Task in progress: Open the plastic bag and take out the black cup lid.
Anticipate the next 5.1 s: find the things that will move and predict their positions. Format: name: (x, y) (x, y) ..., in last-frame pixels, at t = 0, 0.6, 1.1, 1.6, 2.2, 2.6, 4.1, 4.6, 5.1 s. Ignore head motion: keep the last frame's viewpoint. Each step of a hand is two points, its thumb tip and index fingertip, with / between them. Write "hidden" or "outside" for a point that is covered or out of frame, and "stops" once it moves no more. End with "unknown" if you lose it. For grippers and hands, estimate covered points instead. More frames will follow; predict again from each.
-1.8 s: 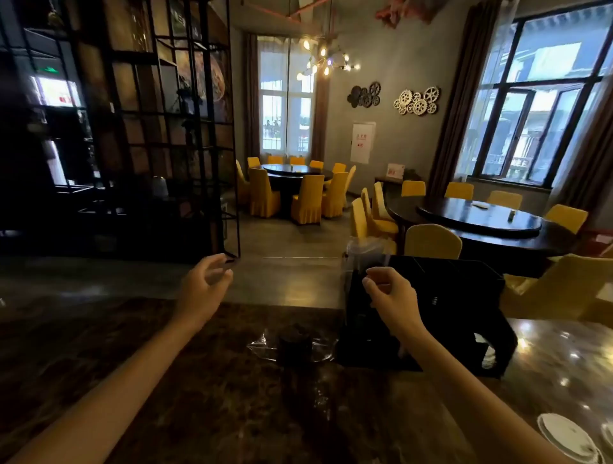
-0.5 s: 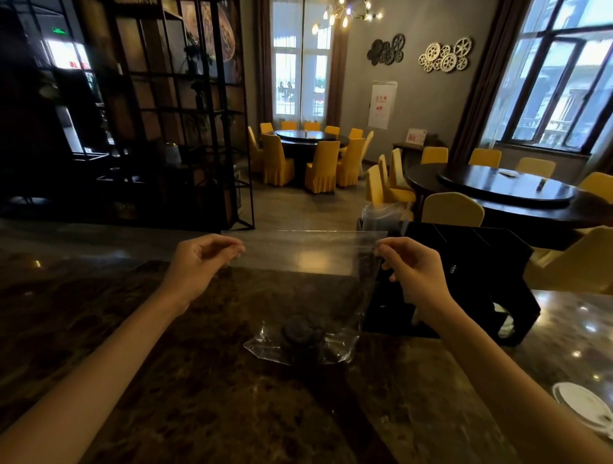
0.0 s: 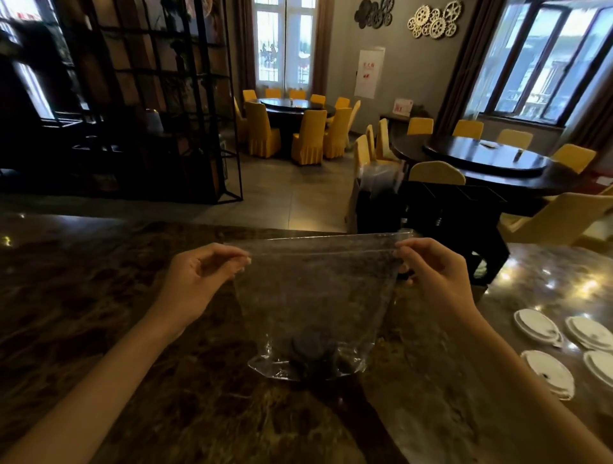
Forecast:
clear plastic bag: (314, 304) (307, 330) (311, 326) (310, 323) (311, 317) (301, 330) (291, 330) (305, 324) (325, 319)
left hand: (243, 263)/(249, 255) (239, 305)/(241, 284) (225, 299)/(231, 288) (228, 308)/(238, 292) (236, 298)/(244, 277) (230, 299)/(235, 286) (269, 305)/(282, 288) (269, 292)/(277, 282) (316, 284)/(321, 279)
right hand: (402, 249)/(397, 246) (423, 278)/(440, 258) (240, 313)/(248, 284) (238, 308)/(247, 286) (247, 304)/(256, 290) (272, 295)/(277, 289) (299, 291)/(306, 280) (324, 285)/(327, 275) (338, 285)/(340, 271)

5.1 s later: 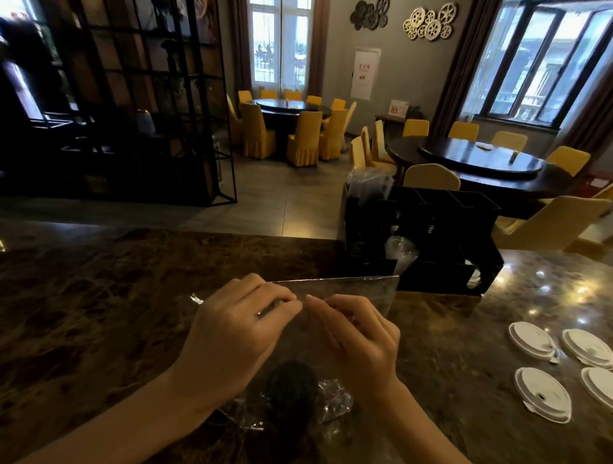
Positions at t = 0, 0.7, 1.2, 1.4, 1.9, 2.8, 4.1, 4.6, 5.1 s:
clear plastic bag: (297, 349) (318, 340) (320, 336) (319, 333) (318, 331) (325, 320) (323, 305) (323, 312) (323, 323)
left hand: (286, 310)/(294, 303) (318, 308)/(324, 300) (312, 304)/(317, 293) (313, 301)/(318, 291) (308, 295)/(313, 285) (317, 270)/(319, 252) (317, 243)/(329, 224) (314, 263)/(325, 244) (313, 284)/(323, 257)
right hand: (313, 309)/(316, 293) (338, 301)/(339, 293) (357, 292)/(360, 286) (360, 291)/(363, 283) (378, 281)/(377, 276) (399, 257)/(394, 247) (353, 265)/(336, 226) (348, 278)/(324, 237) (347, 291)/(322, 249)

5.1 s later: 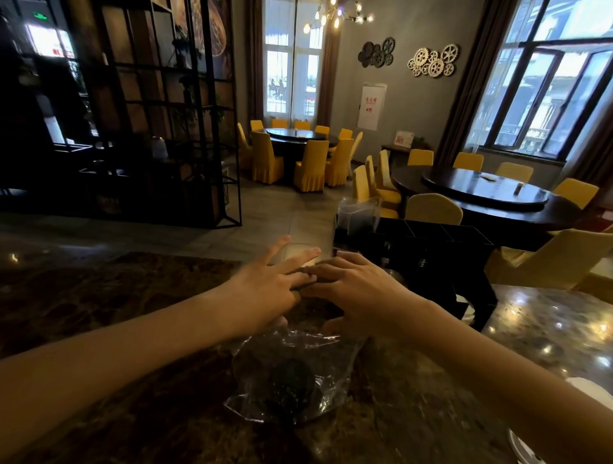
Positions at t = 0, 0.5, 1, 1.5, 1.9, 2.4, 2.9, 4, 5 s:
clear plastic bag: (292, 364) (293, 378) (298, 397) (295, 408) (291, 408) (291, 410) (290, 405) (286, 404) (283, 403)
stack of black cup lids: (291, 385) (291, 385) (291, 385) (291, 385) (291, 385) (291, 385) (291, 385) (275, 322) (261, 338)
left hand: (285, 321)/(299, 291) (284, 373)/(295, 319) (288, 393)/(298, 342) (287, 400)/(291, 337) (280, 409)/(290, 343) (280, 414)/(287, 347) (278, 406)/(282, 348) (292, 422)/(281, 351) (281, 426)/(285, 356)
right hand: (320, 329)/(296, 284) (308, 372)/(284, 315) (314, 398)/(287, 340) (301, 400)/(289, 337) (295, 409)/(286, 339) (294, 417)/(285, 348) (300, 405)/(293, 343) (288, 424)/(297, 348) (276, 425)/(294, 354)

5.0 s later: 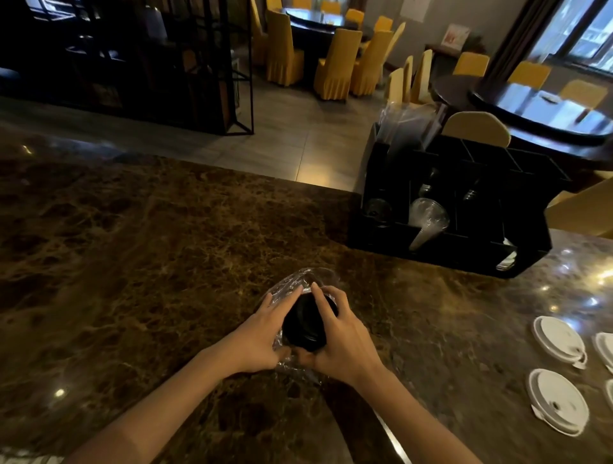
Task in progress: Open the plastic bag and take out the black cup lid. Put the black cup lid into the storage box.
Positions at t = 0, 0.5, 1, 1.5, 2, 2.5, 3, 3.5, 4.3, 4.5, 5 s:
clear plastic bag: (299, 330) (300, 329) (297, 329) (302, 329) (315, 322) (310, 267) stops
stack of black cup lids: (308, 320) (316, 316) (318, 315) (341, 307) (371, 292) (389, 268) (410, 232) (442, 204) (411, 192) (405, 195) (392, 203)
left hand: (295, 349)/(303, 284) (302, 345)/(308, 283) (298, 333)/(302, 293) (298, 332)/(303, 324) (319, 309)/(322, 292) (365, 261)/(390, 248) (421, 239)/(398, 220) (434, 212)/(406, 192) (377, 200)/(386, 204) (378, 200)/(383, 205) (382, 206)/(384, 204)
right hand: (291, 351)/(313, 283) (307, 340)/(330, 277) (306, 339)/(331, 276) (327, 328)/(353, 273) (356, 306)/(386, 257) (360, 295)/(408, 223) (388, 270)/(433, 191) (416, 247)/(436, 201) (400, 214)/(404, 181) (394, 216)/(399, 185) (384, 224)/(390, 195)

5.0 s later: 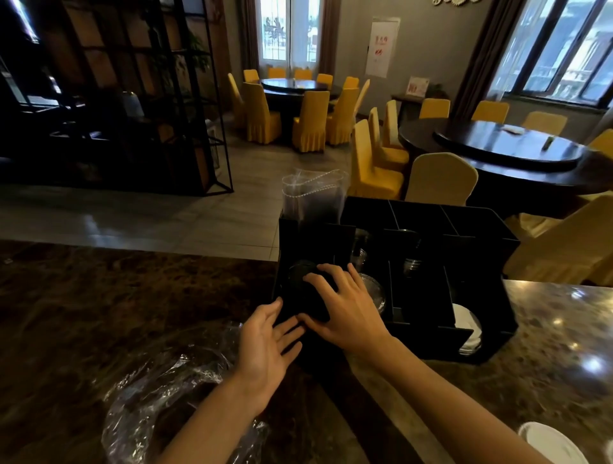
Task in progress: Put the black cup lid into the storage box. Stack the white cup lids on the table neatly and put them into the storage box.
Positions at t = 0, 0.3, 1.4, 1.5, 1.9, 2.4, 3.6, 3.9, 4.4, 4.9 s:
stack of black cup lids: (308, 289) (302, 290) (309, 302) (309, 302) (309, 302) hidden hidden hidden hidden hidden
left hand: (281, 304)/(292, 296) (292, 304)/(286, 295) (438, 455)/(442, 404) outside/(453, 428) outside outside outside outside outside outside
right hand: (302, 316)/(308, 277) (302, 317)/(299, 280) (484, 445)/(502, 381) outside/(543, 420) outside outside outside outside outside outside

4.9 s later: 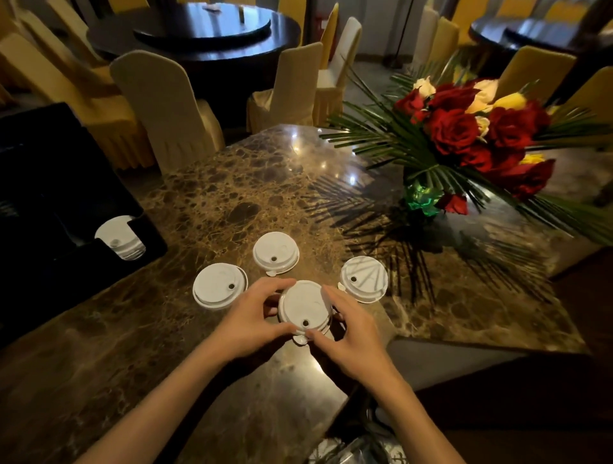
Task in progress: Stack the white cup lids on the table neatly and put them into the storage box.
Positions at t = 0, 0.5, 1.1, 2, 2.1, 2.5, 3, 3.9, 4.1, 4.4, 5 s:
white cup lid: (306, 307) (333, 301) (373, 263) (351, 264) (336, 257) (282, 229) (271, 237) (244, 235) (220, 244) (205, 268) (204, 276)
white cup lid: (306, 315) (328, 310) (367, 275) (350, 276) (336, 268) (286, 241) (276, 249) (252, 245) (230, 254) (217, 276) (215, 281)
white cup lid: (364, 278) (364, 278) (364, 278) (349, 283) (336, 275) (286, 247) (277, 253) (253, 250) (231, 258) (219, 280) (217, 285)
white cup lid: (276, 253) (276, 253) (276, 253) (276, 253) (276, 253) (276, 253) (276, 253) (254, 255) (233, 264) (220, 285) (218, 288)
left hand: (302, 327)/(297, 280) (314, 319)/(321, 273) (355, 267)/(372, 244) (340, 279)/(353, 246) (326, 272)/(337, 237) (272, 252)/(281, 214) (272, 258)/(279, 224) (241, 258)/(238, 220) (222, 269)/(208, 230) (217, 293)/(195, 261) (223, 299)/(194, 283)
right hand: (307, 329)/(313, 285) (322, 324)/(344, 281) (364, 284)/(392, 256) (348, 291)/(369, 252) (337, 282)/(354, 243) (295, 256)/(299, 212) (285, 264)/(287, 226) (266, 259)/(261, 216) (249, 265)/(234, 223) (236, 284)/(216, 244) (232, 287)/(205, 251)

